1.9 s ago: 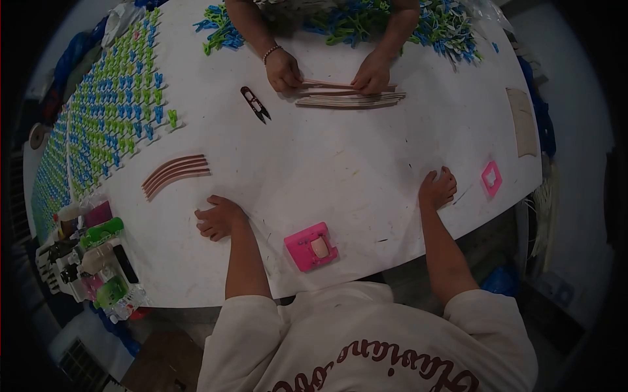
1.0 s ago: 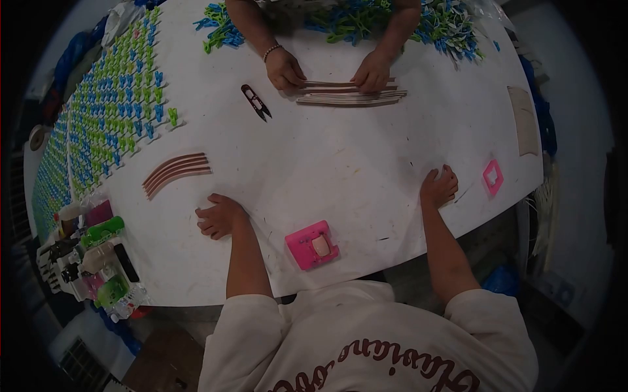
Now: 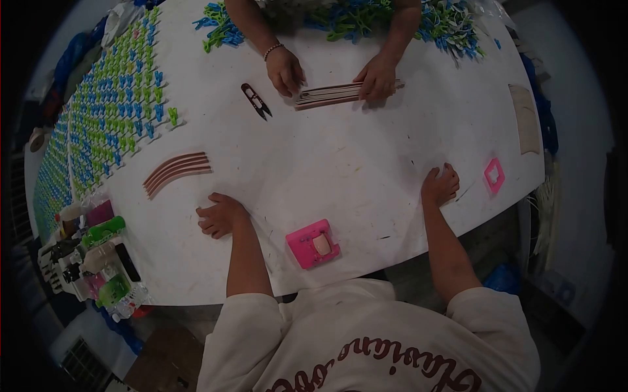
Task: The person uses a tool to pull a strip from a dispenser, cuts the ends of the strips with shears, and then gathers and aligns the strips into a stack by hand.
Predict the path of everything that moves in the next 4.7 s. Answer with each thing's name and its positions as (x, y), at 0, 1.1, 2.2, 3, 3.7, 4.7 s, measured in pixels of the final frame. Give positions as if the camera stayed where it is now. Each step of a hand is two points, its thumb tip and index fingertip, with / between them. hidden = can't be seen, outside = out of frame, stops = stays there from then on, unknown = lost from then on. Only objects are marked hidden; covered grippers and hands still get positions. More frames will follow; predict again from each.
bundle of pink and white strips: (347, 94) (347, 94) (347, 94) (352, 122) (415, 207) (416, 212)
left hand: (209, 198)/(197, 213) (209, 198)/(196, 212) (242, 178)/(218, 179) (333, 165)/(328, 137) (388, 231)/(390, 215) (392, 231)/(394, 215)
right hand: (437, 169)/(448, 164) (437, 168)/(448, 164) (439, 170)/(449, 167) (440, 172)/(449, 170) (417, 259)/(419, 257) (379, 246)/(380, 237)

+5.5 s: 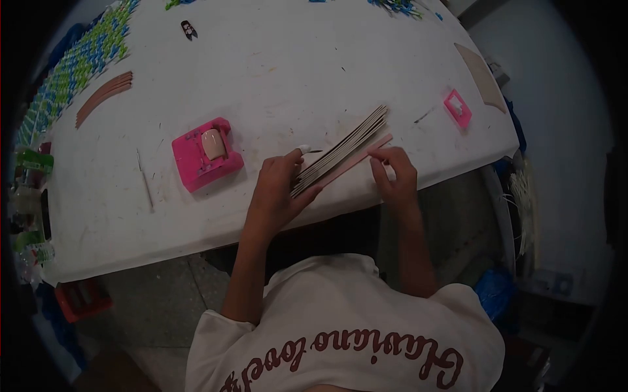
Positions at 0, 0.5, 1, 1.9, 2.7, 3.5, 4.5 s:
single pink strip: hidden hidden hidden (331, 154) (348, 182) (373, 137) (355, 150)
left hand: (311, 185)/(301, 152) (288, 180)/(285, 163) (288, 180)/(290, 166) (275, 220)/(224, 193) (271, 240)/(243, 234) (253, 144)/(230, 111) (246, 125)/(237, 106)
right hand: (374, 162)/(370, 157) (385, 134)/(382, 129) (390, 116)/(388, 110) (369, 133)/(371, 112) (387, 121)/(385, 101) (360, 62)/(336, 18) (322, 65)/(293, 59)

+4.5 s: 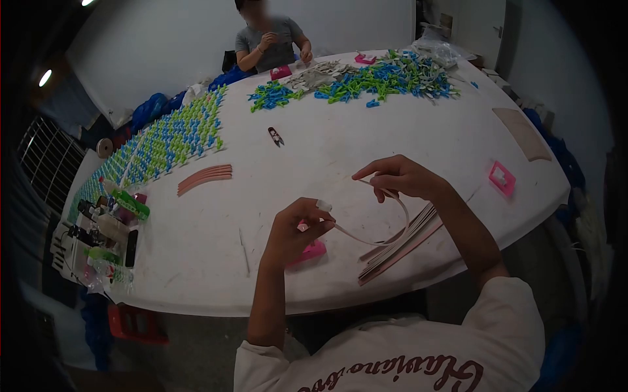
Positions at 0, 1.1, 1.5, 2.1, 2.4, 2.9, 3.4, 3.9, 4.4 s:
single pink strip: (395, 238) (390, 217) (396, 196) (408, 174) (403, 177) (345, 67) stops
left hand: (328, 224)/(322, 212) (331, 212)/(326, 204) (353, 214)/(348, 202) (356, 206)/(342, 201) (355, 205)/(342, 201) (358, 206)/(350, 204) (361, 207)/(356, 207) stops
right hand: (372, 182)/(355, 178) (402, 163)/(393, 151) (413, 165)/(413, 160) (430, 159)/(428, 160) (431, 160)/(427, 161) (432, 158)/(431, 157) (431, 159)/(427, 160) stops

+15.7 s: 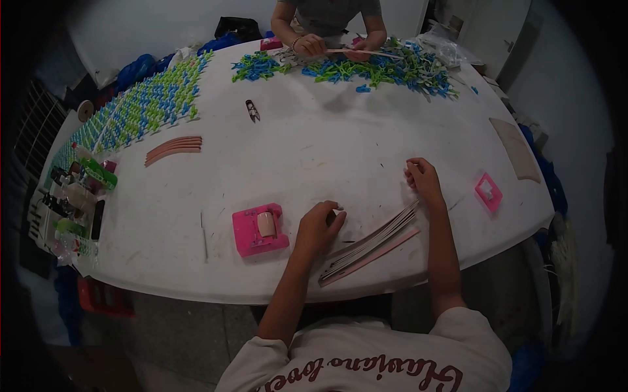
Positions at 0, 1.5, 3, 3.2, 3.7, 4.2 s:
bundle of pink and white strips: (373, 246) (373, 246) (375, 243) (380, 240) (374, 230) (378, 227)
single pink strip: (358, 52) (358, 52) (371, 170) (369, 170) (386, 174) (407, 188)
left hand: (343, 215)/(335, 208) (343, 215)/(336, 209) (363, 262)/(361, 225) (367, 272)/(369, 239) (358, 247)/(361, 229) (354, 255)/(354, 228)
right hand: (410, 163)/(407, 164) (410, 163)/(407, 164) (403, 160)/(407, 150) (403, 159)/(407, 152) (407, 164)/(409, 161) (400, 175)/(400, 171)

